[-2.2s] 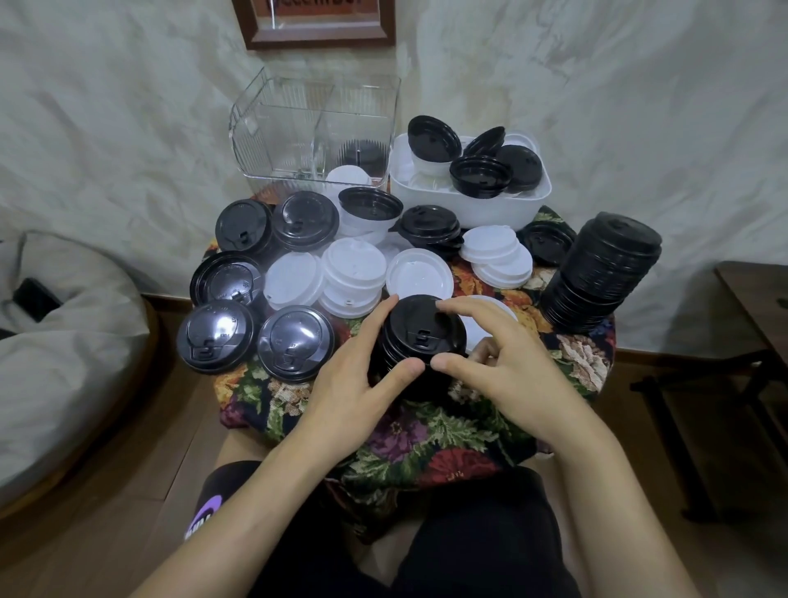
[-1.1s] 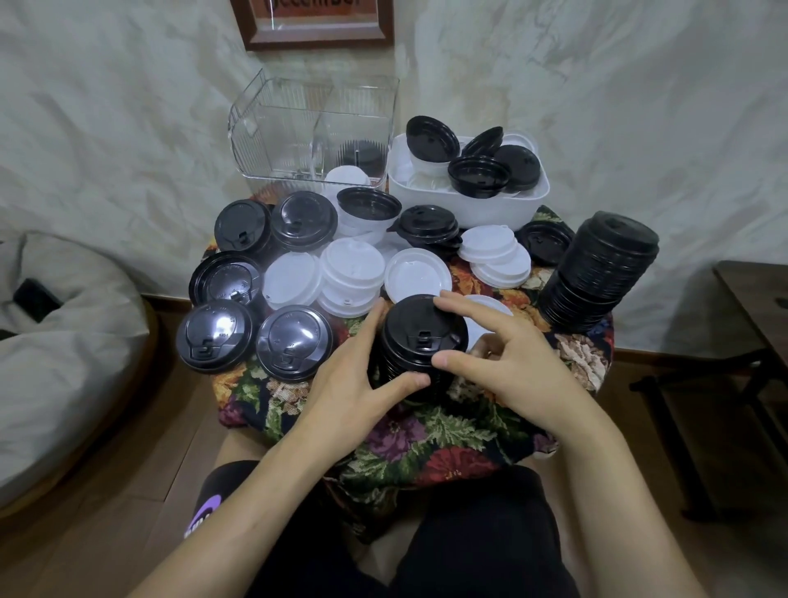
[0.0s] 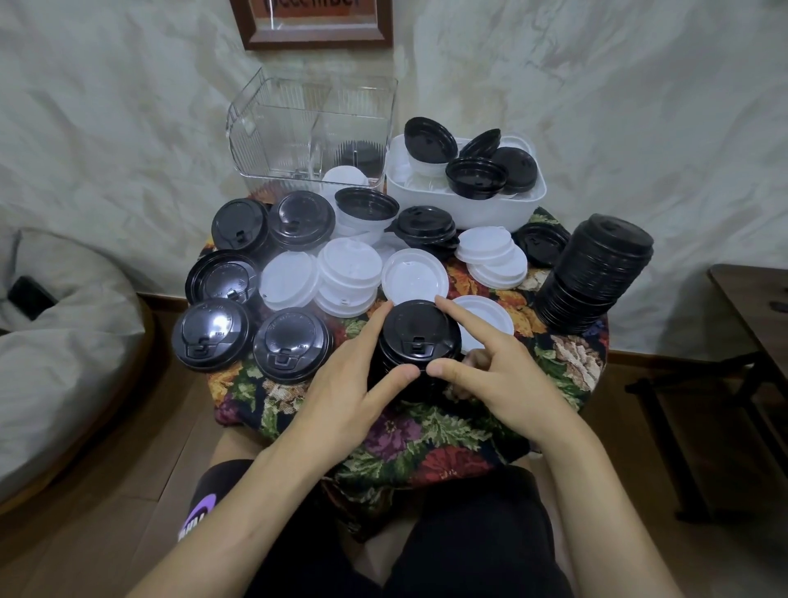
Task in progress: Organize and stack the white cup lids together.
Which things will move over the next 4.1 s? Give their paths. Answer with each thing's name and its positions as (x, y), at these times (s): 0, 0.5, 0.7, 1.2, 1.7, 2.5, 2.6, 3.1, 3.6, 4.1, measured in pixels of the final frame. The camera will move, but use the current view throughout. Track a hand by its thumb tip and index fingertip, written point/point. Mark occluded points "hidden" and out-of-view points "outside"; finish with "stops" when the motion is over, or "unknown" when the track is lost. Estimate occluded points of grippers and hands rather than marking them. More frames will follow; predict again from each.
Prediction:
black cup lid: (424, 222) (424, 222) (424, 222) (423, 220) (427, 221) (427, 297) (423, 308) (419, 314) stops
stack of black cup lids: (415, 366) (414, 366) (414, 361) (412, 348) (414, 348) (411, 351) stops
left hand: (417, 363)/(395, 297) (427, 360)/(395, 289) (428, 357)/(405, 291) (427, 345)/(402, 286) (427, 348)/(389, 285) (430, 351)/(398, 282) (428, 351)/(393, 285) (430, 353)/(392, 281) (412, 340)/(387, 283) (418, 338)/(406, 286)
right hand: (429, 364)/(434, 292) (432, 360)/(436, 292) (453, 330)/(435, 293) (434, 220)/(438, 206) (429, 227)/(435, 219) (446, 326)/(443, 303) (437, 344)/(434, 310) (424, 346)/(417, 307) (422, 349)/(427, 294) (424, 349)/(434, 288)

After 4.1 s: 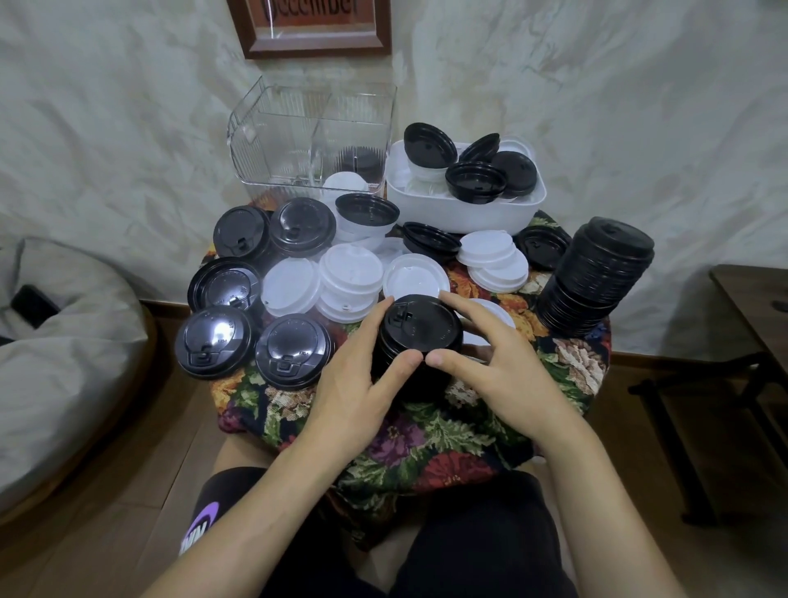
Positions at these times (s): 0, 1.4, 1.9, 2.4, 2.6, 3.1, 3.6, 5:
black cup lid: (431, 238) (431, 238) (426, 234) (441, 237) (444, 266) (423, 320) stops
left hand: (420, 343)/(407, 292) (430, 351)/(405, 291) (430, 349)/(405, 291) (432, 350)/(405, 289) (431, 355)/(397, 290) (432, 359)/(390, 285) (419, 349)/(397, 291) (417, 345)/(395, 287)
right hand: (426, 355)/(435, 293) (442, 299)/(433, 279) (445, 249)/(433, 244) (462, 261)/(465, 248) (476, 263)/(476, 247) (444, 315)/(439, 284) (434, 325)/(423, 289) (469, 316)/(462, 287)

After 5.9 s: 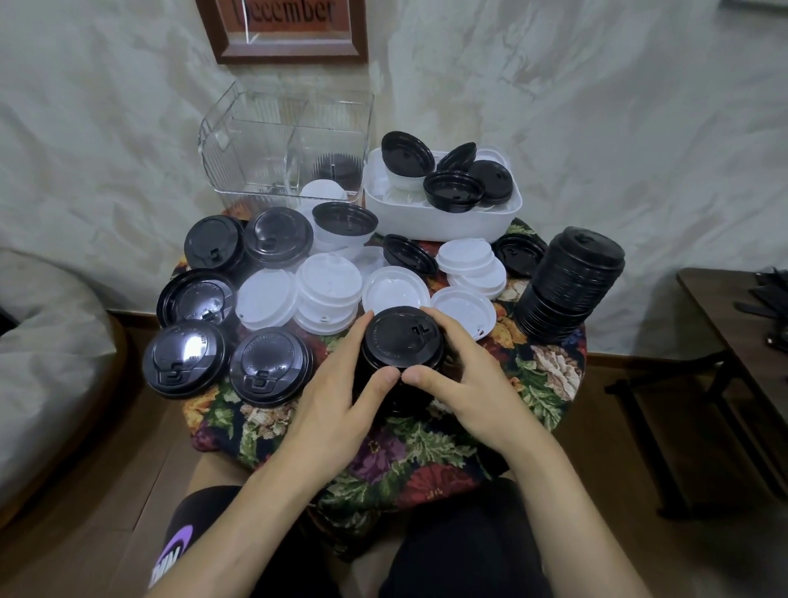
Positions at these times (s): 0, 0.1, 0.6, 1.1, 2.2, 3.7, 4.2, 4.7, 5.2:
black cup lid: (404, 337) (405, 338) (419, 336) (426, 337) (426, 337) hidden hidden hidden hidden
black cup lid: (453, 190) (453, 190) (453, 190) (453, 190) (413, 261) (426, 332) stops
stack of black cup lids: (401, 369) (403, 371) (415, 372) (422, 367) stops
left hand: (397, 361)/(381, 305) (399, 364)/(377, 303) (412, 365)/(390, 307) (408, 236)/(414, 217) (417, 281)/(400, 263) (429, 333)/(414, 298) (414, 331)/(411, 298) (377, 316)/(386, 303) (388, 305)/(388, 307)
right hand: (400, 368)/(416, 308) (402, 372)/(417, 311) (416, 370)/(427, 308) (413, 372)/(438, 309) (415, 373)/(438, 309) (416, 377)/(455, 298) (416, 360)/(440, 308) (416, 366)/(435, 307) (418, 367)/(434, 310)

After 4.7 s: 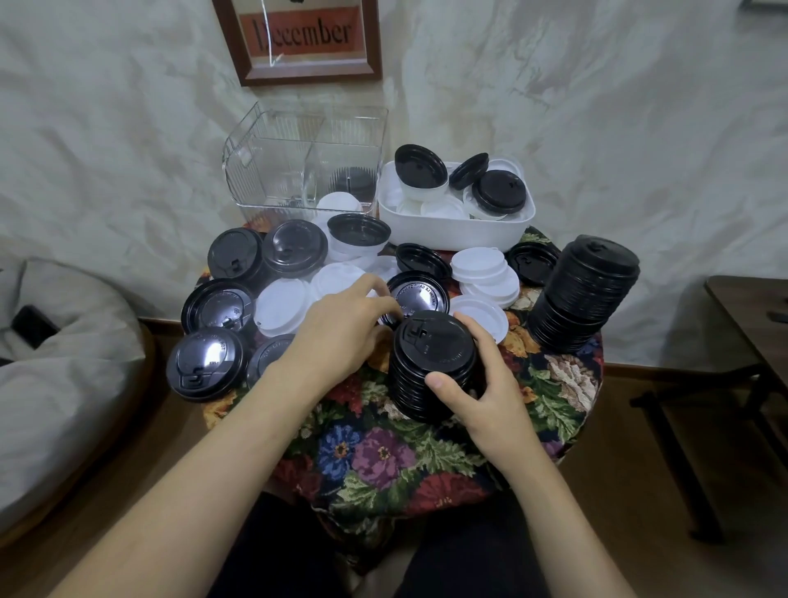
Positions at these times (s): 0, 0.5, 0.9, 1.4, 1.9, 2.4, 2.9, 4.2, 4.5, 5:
black cup lid: (414, 297) (408, 295) (408, 250) (389, 278) (415, 322) (438, 335) (436, 338) (434, 343) (434, 343) (411, 352)
black cup lid: (271, 359) (271, 359) (271, 359) (271, 359) (271, 359) (271, 359) (271, 359) (271, 359) (271, 359) (270, 394)
stack of black cup lids: (431, 374) (432, 373) (430, 374) (430, 374) (430, 376) (432, 373) (429, 376) (430, 380) (427, 382) (406, 390)
left hand: (389, 324)/(397, 311) (398, 314)/(399, 315) (382, 270)/(384, 270) (358, 270)/(358, 243) (405, 305)/(410, 282) (424, 319)/(435, 294) (419, 319)/(440, 301) (430, 359)/(426, 309) (425, 368)/(411, 309) (321, 380)/(311, 337)
right hand: (425, 374)/(444, 316) (426, 375)/(443, 318) (426, 375)/(447, 316) (427, 374)/(447, 316) (425, 373)/(446, 314) (424, 377)/(472, 302) (455, 367)/(460, 305) (434, 376)/(452, 318) (436, 376)/(449, 320) (413, 386)/(429, 325)

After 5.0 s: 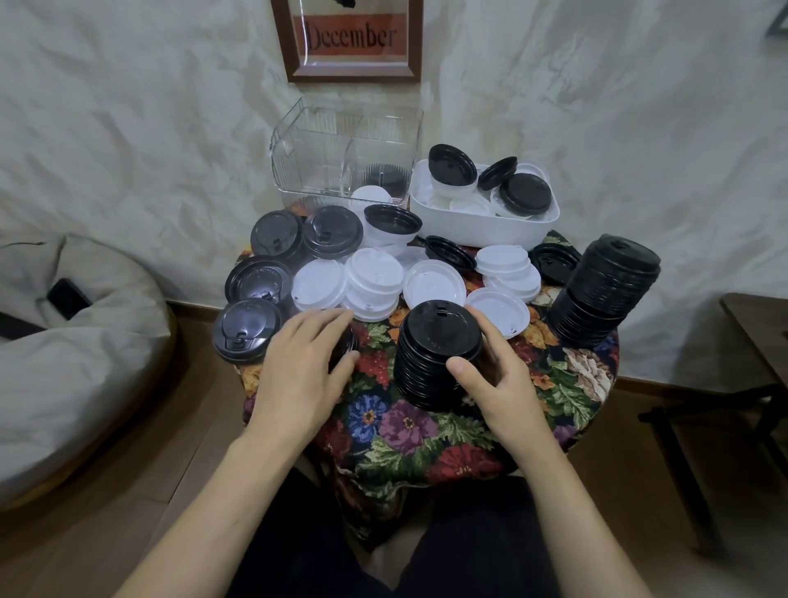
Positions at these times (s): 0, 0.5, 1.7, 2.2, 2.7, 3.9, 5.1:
black cup lid: (325, 344) (351, 342) (449, 304) (455, 310) (455, 317) (446, 320) hidden
black cup lid: hidden hidden (346, 333) (346, 333) (346, 333) (346, 333) (446, 316)
left hand: (353, 353)/(346, 313) (380, 368)/(358, 313) (449, 347)/(434, 285) (439, 347)/(437, 289) (435, 358)/(437, 294) (431, 359)/(422, 291) (452, 337)/(451, 291)

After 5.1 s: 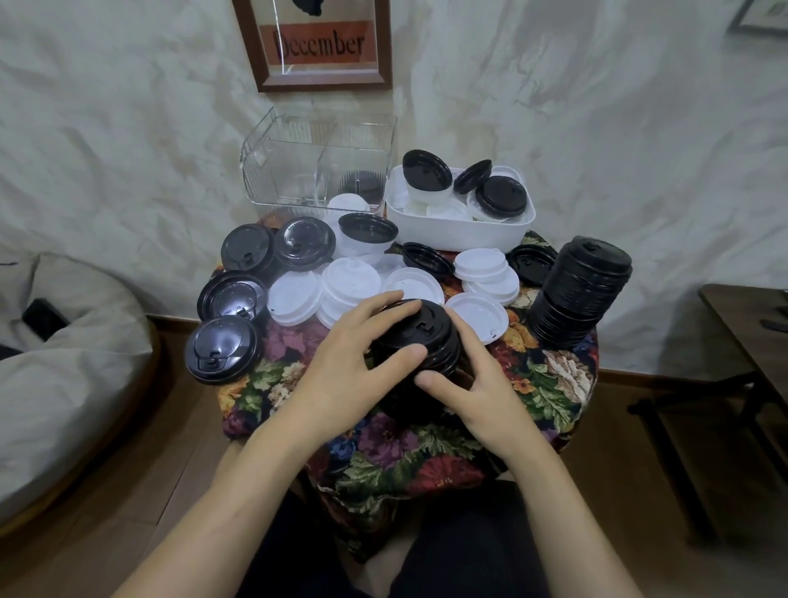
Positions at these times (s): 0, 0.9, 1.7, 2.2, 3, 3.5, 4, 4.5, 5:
left hand: (423, 350)/(423, 302) (417, 355)/(409, 294) (416, 363)/(398, 304) (423, 379)/(395, 297) (417, 381)/(395, 301) (415, 383)/(398, 304) (398, 345)/(399, 300) (406, 349)/(402, 303) (409, 352)/(407, 303)
right hand: (412, 372)/(430, 309) (427, 361)/(436, 309) (414, 360)/(428, 304) (416, 363)/(427, 305) (422, 363)/(424, 302) (417, 365)/(426, 297) (422, 372)/(427, 305) (417, 371)/(427, 309) (423, 376)/(433, 316)

